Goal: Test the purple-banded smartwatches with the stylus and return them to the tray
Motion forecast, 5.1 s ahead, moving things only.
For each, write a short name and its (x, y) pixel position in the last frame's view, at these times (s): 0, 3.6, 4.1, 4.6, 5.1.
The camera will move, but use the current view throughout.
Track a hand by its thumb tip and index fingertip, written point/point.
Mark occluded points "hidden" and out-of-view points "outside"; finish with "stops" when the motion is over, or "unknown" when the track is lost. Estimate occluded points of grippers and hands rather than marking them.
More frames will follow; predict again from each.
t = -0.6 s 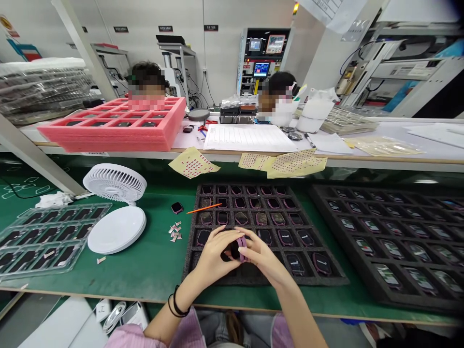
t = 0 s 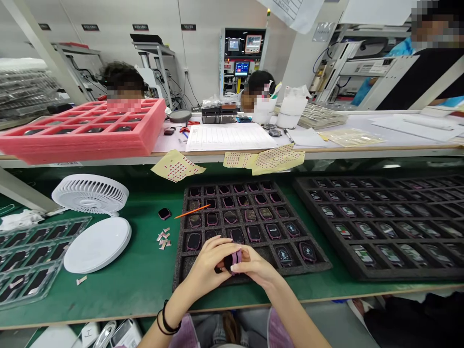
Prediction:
purple smartwatch: (236, 259) (240, 254) (241, 253) (244, 248) (251, 256)
purple smartwatch: (228, 262) (233, 258) (234, 257) (237, 248) (242, 257)
right hand: (231, 272)/(223, 250) (236, 268)/(229, 248) (238, 265)/(230, 247) (241, 259)/(234, 245) (244, 261)/(238, 246)

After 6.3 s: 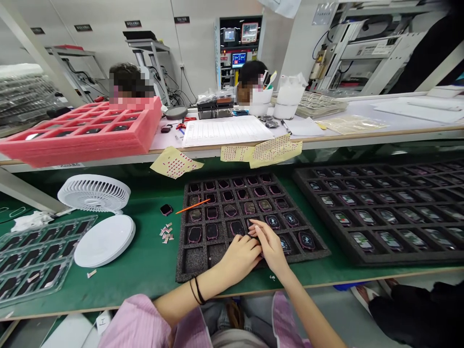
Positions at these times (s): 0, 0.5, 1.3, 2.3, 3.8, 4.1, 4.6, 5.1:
orange stylus: (193, 206) (193, 206) (188, 203) (195, 239) (165, 235) (161, 237) (155, 237) (203, 235)
purple smartwatch: (194, 234) (194, 234) (194, 234) (197, 231) (195, 225) (184, 234) stops
purple smartwatch: (212, 231) (212, 231) hidden hidden hidden hidden (209, 234) (202, 227)
left hand: (261, 258)/(260, 252) (246, 239)/(247, 234) (184, 208)/(187, 208) (191, 240)/(196, 255) (173, 232)/(172, 244) (167, 234)/(165, 246) (161, 236)/(161, 237) (199, 235)/(201, 250)
right hand: (257, 227)/(250, 222) (261, 238)/(258, 234) (202, 235)/(201, 235) (193, 219)/(199, 228) (200, 218)/(201, 217) (188, 231)/(184, 231) (210, 229)/(215, 232) (202, 216)/(205, 219)

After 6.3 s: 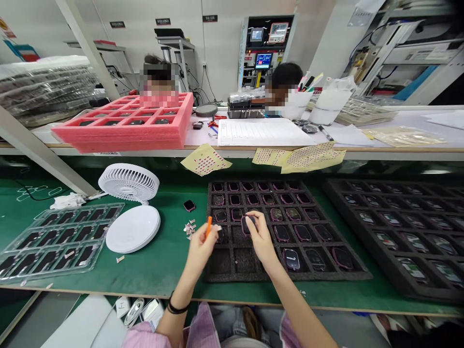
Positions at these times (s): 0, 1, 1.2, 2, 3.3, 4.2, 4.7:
orange stylus: (208, 228) (242, 236) (245, 237) (253, 234) (184, 230) (262, 234) (255, 232)
purple smartwatch: (282, 233) (282, 233) (282, 233) (282, 233) (282, 233) (269, 231) (263, 234)
left hand: (217, 225)/(214, 237) (242, 236)/(243, 247) (245, 238)/(245, 249) (252, 235)/(250, 250) (190, 229)/(188, 233) (262, 236)/(263, 251) (257, 234)/(253, 250)
right hand: (243, 220)/(242, 218) (256, 228)/(263, 232) (253, 226)/(257, 226) (255, 217)/(257, 224) (277, 224)/(282, 227) (267, 219)/(266, 224) (260, 221)/(261, 231)

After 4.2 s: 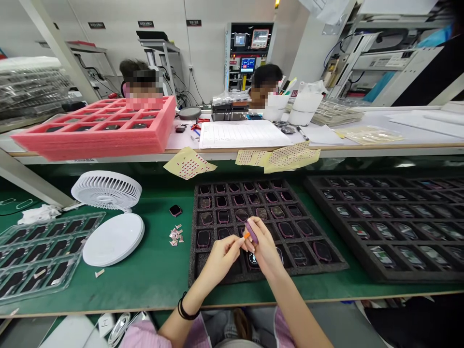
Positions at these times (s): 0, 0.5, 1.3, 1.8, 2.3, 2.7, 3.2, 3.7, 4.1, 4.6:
orange stylus: (245, 236) (239, 235) (172, 237) (221, 236) (251, 237) (252, 238) (248, 233) (180, 229) (182, 225) (262, 242)
purple smartwatch: (252, 232) (247, 235) (267, 231) stops
purple smartwatch: (286, 229) (286, 229) (283, 228) (285, 224) (261, 233) (262, 234) (260, 234) (286, 223) (291, 227) (291, 227)
purple smartwatch: (305, 227) (305, 227) (305, 227) (305, 227) (305, 227) (305, 227) (305, 227) (305, 227) (308, 226) (274, 237)
left hand: (245, 238)/(246, 252) (239, 237)/(238, 253) (178, 236)/(177, 245) (222, 238)/(223, 245) (251, 238)/(251, 253) (253, 239)/(252, 255) (250, 236)/(248, 252) (188, 230)/(184, 238) (186, 229)/(186, 229) (258, 243)/(260, 256)
right hand: (249, 221)/(249, 225) (243, 223)/(245, 232) (272, 224)/(274, 226) (279, 220)/(280, 217) (256, 221)/(255, 225) (255, 221)/(255, 228) (251, 222)/(250, 229) (280, 217)/(279, 220) (301, 220)/(307, 226) (273, 225)/(270, 225)

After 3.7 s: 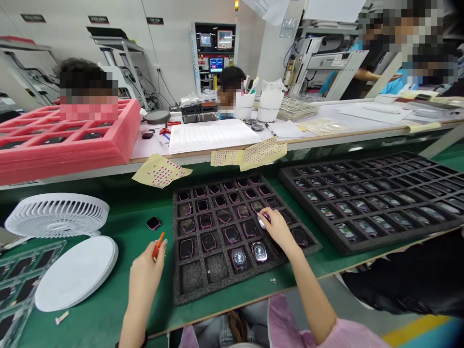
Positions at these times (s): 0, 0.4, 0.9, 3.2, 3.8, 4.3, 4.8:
orange stylus: (158, 246) (161, 241) (244, 243) hidden hidden (232, 242) (248, 245)
purple smartwatch: (285, 217) (285, 217) (254, 237) (280, 209) (284, 215) stops
purple smartwatch: (299, 237) (299, 237) (299, 237) (299, 237) (317, 228) (275, 226) (254, 236)
left hand: (167, 245)/(165, 255) (165, 244)/(167, 243) (240, 245)/(243, 258) unknown
right hand: (260, 214)/(259, 216) (279, 212)/(285, 217) (252, 224)/(250, 224) (276, 209)/(277, 208) (290, 227)/(295, 225) (269, 222)/(263, 209) (253, 226)/(250, 225)

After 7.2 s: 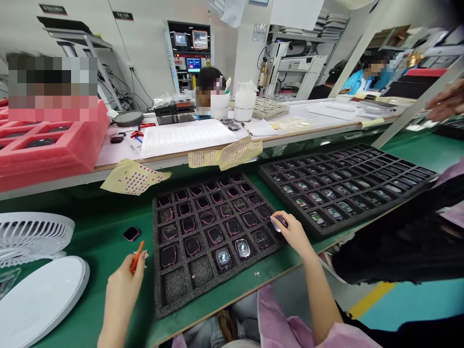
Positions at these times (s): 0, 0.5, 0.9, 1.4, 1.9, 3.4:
orange stylus: (136, 258) (169, 254) (198, 250) (236, 246) (235, 246) (138, 258)
purple smartwatch: (261, 239) (262, 237) (254, 232) (241, 238) (242, 240) (262, 233)
right hand: (272, 218)/(272, 220) (253, 233)/(261, 232) (250, 224)/(249, 223) (236, 226)/(237, 230) (236, 227)/(237, 232) (254, 228)/(256, 230)

